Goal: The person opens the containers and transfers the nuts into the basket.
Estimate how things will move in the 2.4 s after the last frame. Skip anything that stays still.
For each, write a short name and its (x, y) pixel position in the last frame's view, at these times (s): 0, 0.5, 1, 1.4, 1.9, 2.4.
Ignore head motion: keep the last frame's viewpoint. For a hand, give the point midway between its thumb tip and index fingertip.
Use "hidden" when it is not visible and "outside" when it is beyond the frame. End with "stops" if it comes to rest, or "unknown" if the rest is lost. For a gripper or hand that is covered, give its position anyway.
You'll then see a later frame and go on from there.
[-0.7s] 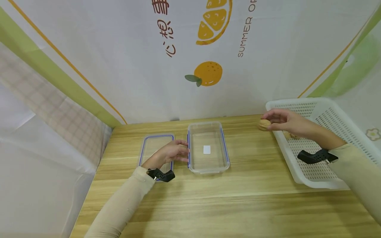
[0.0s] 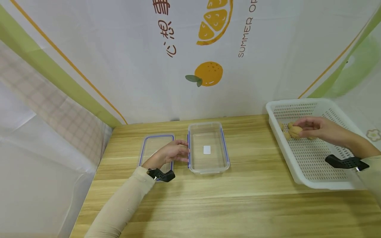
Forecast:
light brown walnut: (295, 132) (297, 148) (294, 152) stops
right hand: (294, 131) (296, 147) (290, 152) (289, 152) (288, 152) (289, 149)

